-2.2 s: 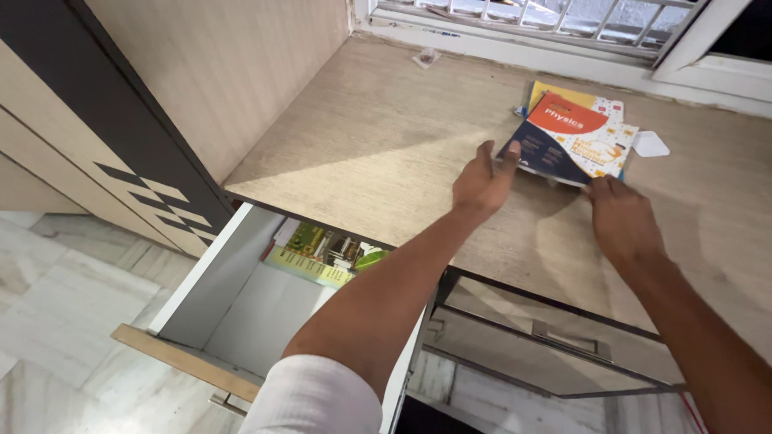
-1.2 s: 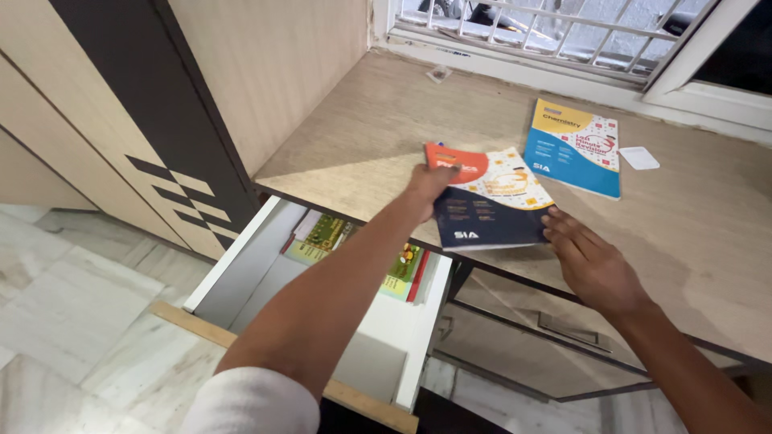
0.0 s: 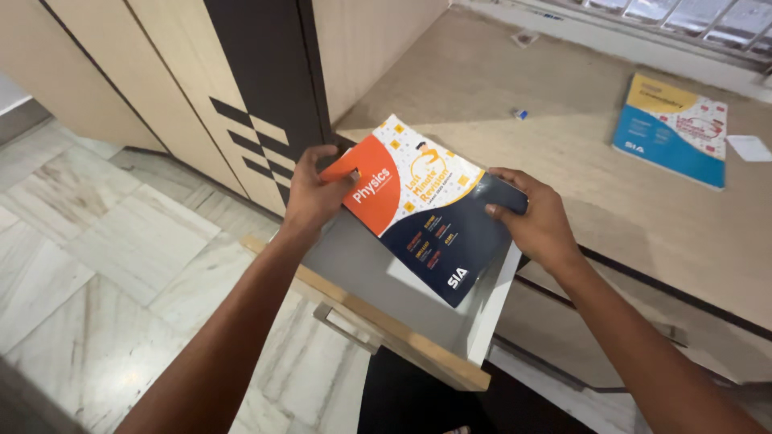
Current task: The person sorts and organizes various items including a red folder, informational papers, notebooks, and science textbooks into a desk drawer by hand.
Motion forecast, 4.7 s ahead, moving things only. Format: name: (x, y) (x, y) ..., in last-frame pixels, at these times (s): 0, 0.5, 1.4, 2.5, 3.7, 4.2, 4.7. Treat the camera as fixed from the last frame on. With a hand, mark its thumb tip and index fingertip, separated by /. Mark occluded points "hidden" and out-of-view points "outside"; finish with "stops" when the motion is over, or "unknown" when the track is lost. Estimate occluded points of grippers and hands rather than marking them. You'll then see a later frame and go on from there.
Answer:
orange and navy Physics book: (425, 207) (414, 253) (397, 274) (404, 276) (403, 279) stops
left hand: (354, 175)/(337, 149) (349, 239)/(343, 212) (334, 258)/(337, 239) (377, 229)/(361, 198) (381, 217)/(358, 190) (375, 213)/(368, 211) (372, 207)/(361, 202)
right hand: (487, 209)/(491, 173) (470, 257)/(466, 214) (460, 262)/(439, 235) (449, 251)/(445, 257) (435, 249)/(429, 239) (442, 241)/(439, 246) (441, 238)/(438, 239)

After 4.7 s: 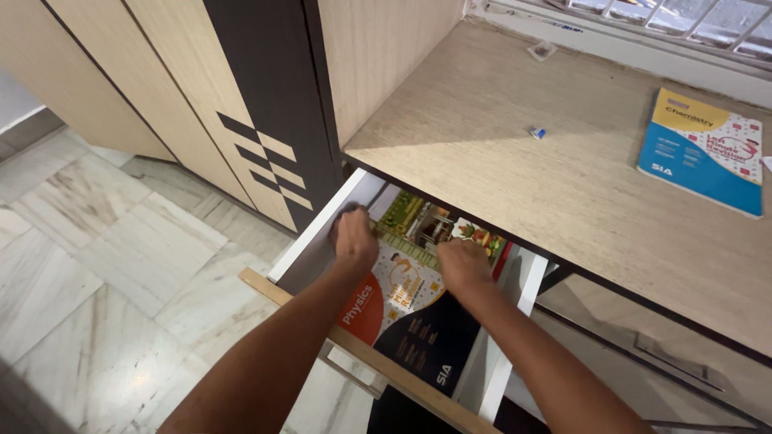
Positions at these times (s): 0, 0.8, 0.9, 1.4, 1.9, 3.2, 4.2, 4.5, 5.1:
stack of notebooks with green illustrated cover: (437, 227) (437, 227) (437, 227) (437, 227) (445, 236) (444, 244) (446, 245) (447, 244) (465, 237)
left hand: (379, 232)/(368, 225) (374, 237)/(363, 198) (378, 241)/(364, 194) (375, 233)/(367, 229) (378, 207)/(379, 210) (383, 248)/(360, 200) (389, 253)/(369, 240) (374, 252)/(362, 244) (407, 231)/(405, 229)
right hand: (451, 264)/(448, 265) (445, 275)/(444, 283) (445, 279)/(445, 286) (457, 285)/(451, 288) (447, 299)/(439, 267) (440, 324)/(442, 283) (443, 335)/(430, 290) (446, 337)/(433, 295) (452, 370)/(435, 304)

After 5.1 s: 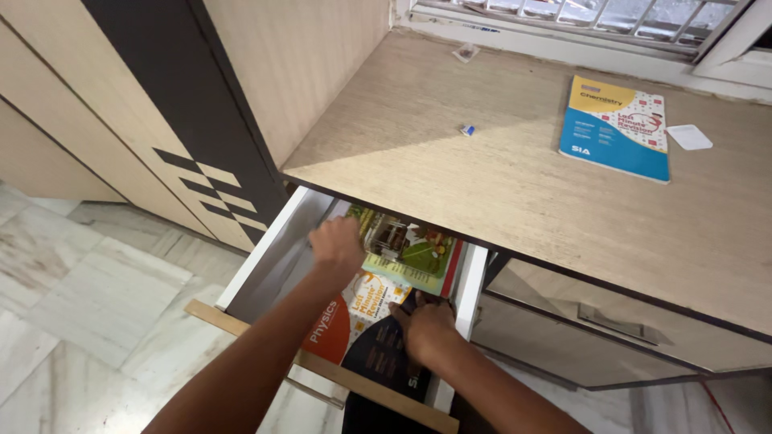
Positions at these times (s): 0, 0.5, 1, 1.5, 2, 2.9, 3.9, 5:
yellow and blue Chemistry book: (615, 127) (615, 127) (615, 127) (615, 127) (615, 127) (617, 120) (573, 148) (399, 200)
left hand: (354, 238)/(352, 236) (413, 216)/(409, 228) (477, 181)/(466, 190) (523, 187)/(510, 190) (536, 186)/(535, 182) (573, 166)/(549, 139) (586, 158)/(588, 168) (319, 187)/(282, 180)
right hand: (412, 365)/(391, 304) (408, 323)/(407, 312) (441, 279)/(446, 279) (505, 241)/(508, 241) (584, 212)/(588, 209) (642, 176)/(673, 162) (630, 182)/(631, 185) (468, 197)/(461, 173)

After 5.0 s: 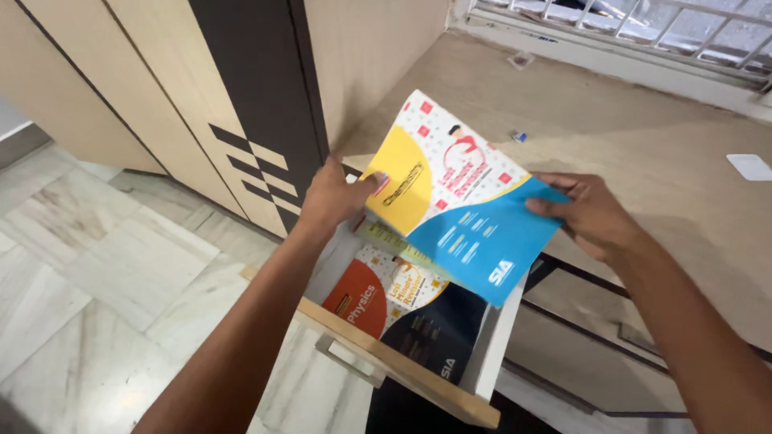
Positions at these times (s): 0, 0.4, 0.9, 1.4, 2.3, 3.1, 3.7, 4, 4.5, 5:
yellow and blue Chemistry book: (458, 199) (413, 268) (403, 308) (400, 308) (423, 275) (434, 257) (415, 243) (425, 236) (433, 238) (435, 236)
left hand: (380, 178)/(341, 167) (351, 257)/(333, 256) (361, 275)/(351, 256) (376, 262)/(359, 243) (382, 224)/(370, 210) (379, 210)/(377, 224) (372, 214)/(368, 207) (387, 204)/(375, 188) (399, 221)/(369, 195) (406, 267)/(390, 200)
right hand: (530, 205)/(522, 180) (474, 257)/(468, 230) (466, 305)/(456, 283) (445, 317)/(451, 271) (464, 276)/(473, 259) (450, 282)/(456, 268) (468, 261)/(472, 256) (462, 265)/(468, 260) (464, 271)/(477, 269) (463, 261)/(479, 264)

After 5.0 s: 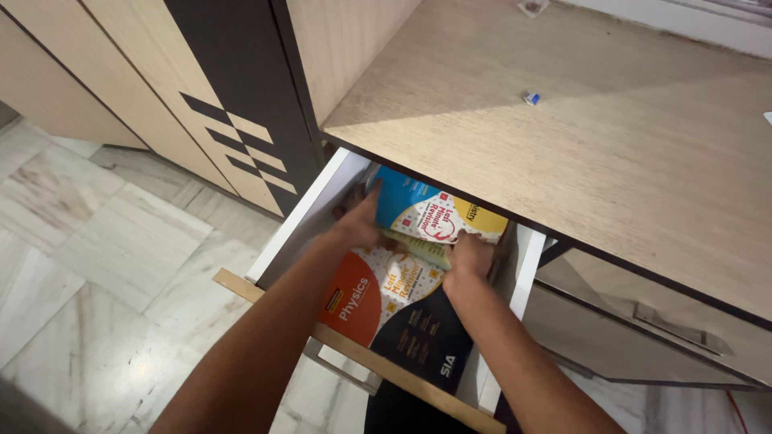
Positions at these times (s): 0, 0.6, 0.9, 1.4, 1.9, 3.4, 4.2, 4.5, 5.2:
orange and navy Physics book: (401, 309) (401, 309) (401, 309) (401, 309) (401, 309) (399, 303) (395, 284) (402, 274) (428, 226)
left hand: (403, 246)/(383, 173) (393, 236)/(372, 181) (393, 240)/(376, 181) (393, 235)/(378, 187) (395, 227)/(381, 192) (362, 246)/(349, 227) (389, 230)/(381, 196) (380, 215)/(374, 187) (354, 228)/(354, 206)
right hand: (465, 237)/(483, 240) (458, 243)/(495, 209) (427, 260)/(435, 209) (446, 241)/(431, 218) (442, 245)/(431, 217) (428, 256)/(432, 223) (409, 248)/(411, 235) (419, 234)/(430, 225) (515, 226)/(531, 200)

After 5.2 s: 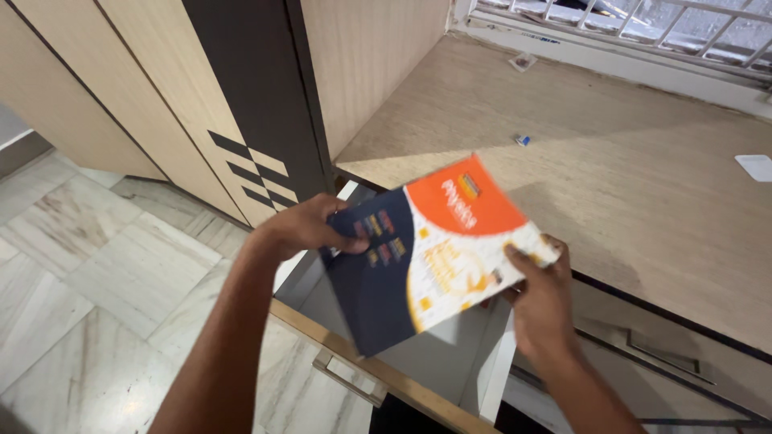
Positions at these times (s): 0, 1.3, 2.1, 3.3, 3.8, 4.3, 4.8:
orange and navy Physics book: (428, 251) (405, 322) (402, 313) (402, 313) (402, 313) hidden hidden
yellow and blue Chemistry book: (430, 235) (430, 235) (422, 235) (424, 222) (402, 281) (390, 312) (392, 317)
left hand: (362, 254)/(362, 235) (375, 240)/(369, 235) (387, 227)/(362, 206) (387, 206)/(368, 214) (363, 270)/(355, 254) (380, 271)/(357, 230) (401, 273)/(372, 218)
right hand: (506, 254)/(520, 231) (458, 283)/(449, 268) (437, 282)/(440, 274) (462, 260)/(436, 240) (416, 297)/(435, 253) (418, 320)/(400, 271) (426, 326)/(414, 288)

